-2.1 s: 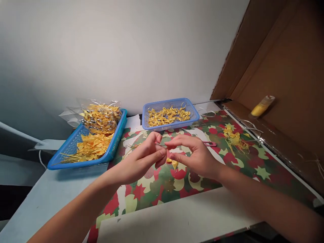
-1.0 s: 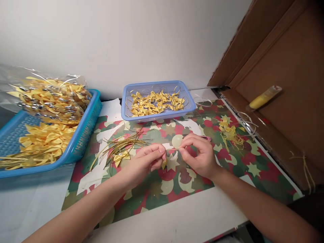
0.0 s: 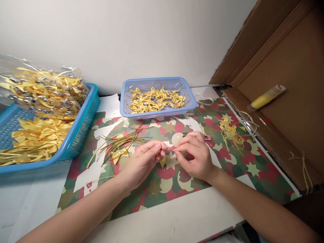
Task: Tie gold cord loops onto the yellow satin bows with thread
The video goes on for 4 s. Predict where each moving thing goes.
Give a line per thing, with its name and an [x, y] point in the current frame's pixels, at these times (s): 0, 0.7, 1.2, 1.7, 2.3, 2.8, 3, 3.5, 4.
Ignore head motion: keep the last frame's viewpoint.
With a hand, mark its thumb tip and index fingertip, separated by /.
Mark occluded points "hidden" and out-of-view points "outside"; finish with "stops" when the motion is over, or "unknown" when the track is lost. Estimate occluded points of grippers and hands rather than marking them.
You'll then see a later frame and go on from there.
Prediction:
left hand: [164, 144]/[166, 152] [172, 156]/[172, 160] [169, 156]/[165, 168] [165, 152]/[163, 163] [164, 153]/[160, 166] [164, 157]/[158, 171] [164, 160]/[156, 171] [164, 161]/[155, 166] [162, 157]/[153, 164]
right hand: [178, 150]/[176, 156] [175, 152]/[172, 157] [173, 152]/[171, 156] [166, 159]/[167, 158] [172, 156]/[174, 159] [171, 157]/[173, 160] [169, 158]/[172, 161] [168, 159]/[171, 163] [173, 158]/[172, 160]

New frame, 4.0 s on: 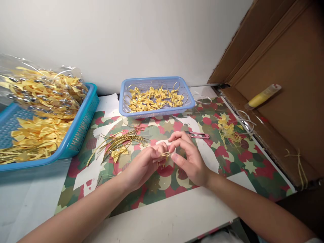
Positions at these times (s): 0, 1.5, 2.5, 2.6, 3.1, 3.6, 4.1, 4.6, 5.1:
left hand: [161, 154]/[151, 161] [164, 156]/[154, 163] [164, 156]/[156, 163] [164, 156]/[156, 163] [158, 143]/[150, 158] [161, 145]/[153, 161] [165, 147]/[156, 161] [160, 144]/[155, 159] [158, 144]/[153, 158]
right hand: [171, 155]/[170, 157] [171, 154]/[170, 158] [169, 158]/[171, 156] [169, 157]/[170, 156] [175, 151]/[173, 154] [176, 151]/[168, 148] [167, 154]/[169, 160] [172, 154]/[173, 163] [174, 156]/[175, 165]

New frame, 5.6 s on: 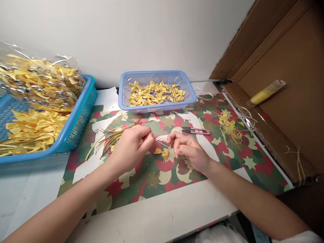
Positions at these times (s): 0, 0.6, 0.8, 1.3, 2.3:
yellow satin bow with gold cord loop: [163, 153] [168, 157] [170, 158] [164, 155] [164, 155]
pink thread snips: [197, 131] [197, 131] [197, 131] [195, 131] [172, 144]
left hand: [150, 136]/[141, 145] [175, 159]/[173, 163] [173, 150]/[165, 167] [164, 144]/[164, 158] [165, 144]/[166, 157]
right hand: [176, 150]/[178, 159] [179, 155]/[177, 161] [179, 152]/[177, 158] [190, 134]/[194, 129] [176, 143]/[169, 152]

